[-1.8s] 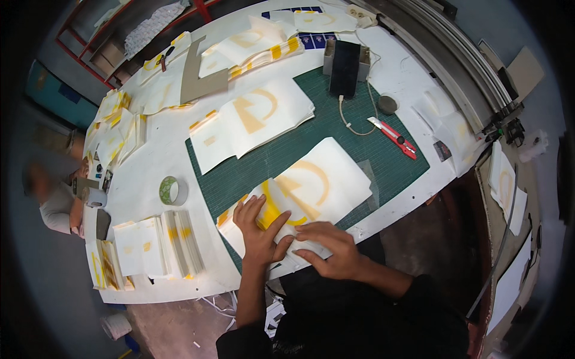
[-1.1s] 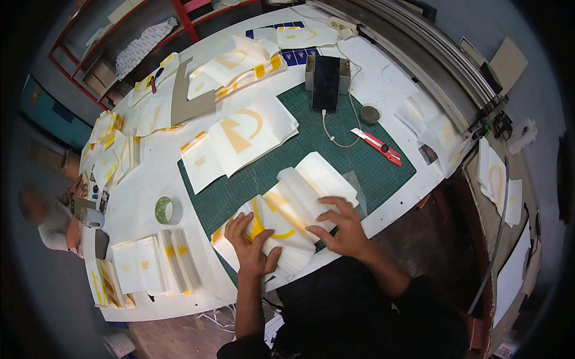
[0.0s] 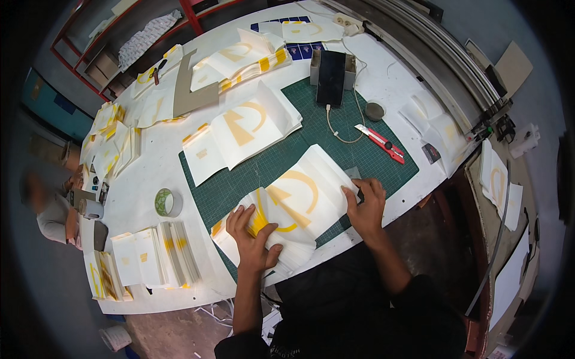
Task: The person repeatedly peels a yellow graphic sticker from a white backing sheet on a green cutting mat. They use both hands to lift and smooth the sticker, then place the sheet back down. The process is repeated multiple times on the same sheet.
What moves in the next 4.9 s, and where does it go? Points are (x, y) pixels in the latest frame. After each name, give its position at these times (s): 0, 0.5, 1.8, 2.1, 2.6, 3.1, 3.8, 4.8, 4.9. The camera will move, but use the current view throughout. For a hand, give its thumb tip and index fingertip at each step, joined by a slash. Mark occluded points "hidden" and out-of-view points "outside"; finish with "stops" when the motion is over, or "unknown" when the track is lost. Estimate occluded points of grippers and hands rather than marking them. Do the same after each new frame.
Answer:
right hand: (345, 191)/(353, 183) (349, 187)/(352, 181) (342, 196)/(341, 188) (342, 198)/(343, 185) (347, 197)/(350, 190) (323, 202)/(328, 189) (287, 255)/(284, 236) (343, 188)/(351, 185) (346, 187)/(352, 185)

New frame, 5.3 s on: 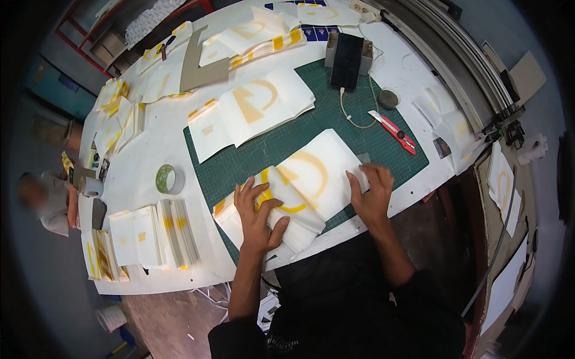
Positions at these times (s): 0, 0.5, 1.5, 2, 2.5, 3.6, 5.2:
right hand: (351, 176)/(360, 166) (359, 173)/(363, 173) (312, 211)/(317, 197) (358, 171)/(369, 158) (356, 172)/(360, 173) (315, 204)/(319, 197) (382, 106)/(389, 101)

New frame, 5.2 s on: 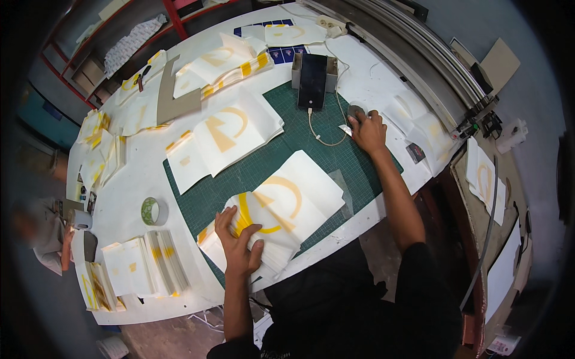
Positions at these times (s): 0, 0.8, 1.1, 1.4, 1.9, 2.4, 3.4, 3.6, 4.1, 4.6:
right hand: (350, 120)/(357, 114) (324, 197)/(331, 193) (330, 192)/(333, 186) (310, 217)/(309, 204) (283, 239)/(285, 226) (324, 191)/(333, 177) (306, 211)/(310, 195) (320, 195)/(332, 179) (329, 191)/(334, 186) (317, 206)/(317, 198)

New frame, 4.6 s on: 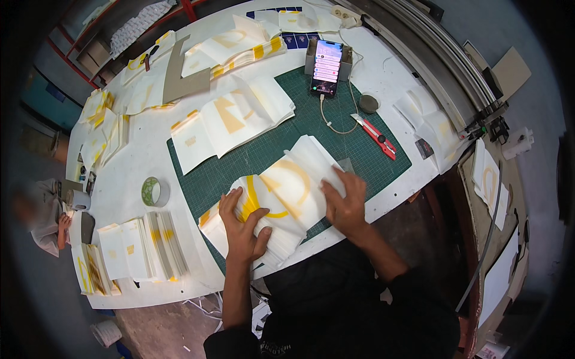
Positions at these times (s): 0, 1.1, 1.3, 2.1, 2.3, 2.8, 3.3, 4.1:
right hand: (324, 193)/(326, 185) (313, 202)/(319, 196) (295, 221)/(298, 216) (336, 181)/(341, 177) (318, 201)/(321, 197) (289, 218)/(292, 206) (285, 235)/(287, 213) (303, 196)/(309, 195)

